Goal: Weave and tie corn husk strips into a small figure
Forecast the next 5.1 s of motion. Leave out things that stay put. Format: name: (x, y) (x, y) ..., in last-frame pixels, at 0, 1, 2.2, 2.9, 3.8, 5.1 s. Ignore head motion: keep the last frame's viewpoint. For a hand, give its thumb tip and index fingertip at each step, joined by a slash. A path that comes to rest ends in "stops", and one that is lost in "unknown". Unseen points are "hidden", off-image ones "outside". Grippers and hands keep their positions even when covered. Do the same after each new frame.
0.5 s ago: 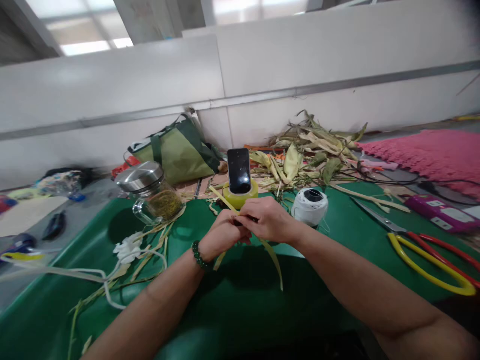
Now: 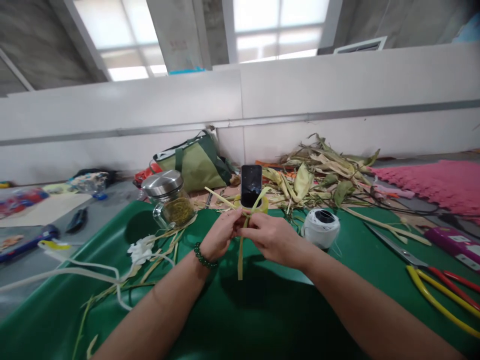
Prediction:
woven corn husk strips: (247, 213) (245, 214) (243, 216) (244, 215) (250, 216) (252, 222)
left hand: (250, 206)/(254, 216) (256, 223)/(257, 213) (256, 222)/(256, 222) (254, 219)/(253, 218) (255, 216)/(253, 221) (260, 223)/(255, 234)
right hand: (253, 232)/(242, 235) (249, 218)/(251, 220) (239, 241)/(236, 244) (239, 241)/(238, 242) (262, 203)/(270, 223) (256, 227)/(267, 240)

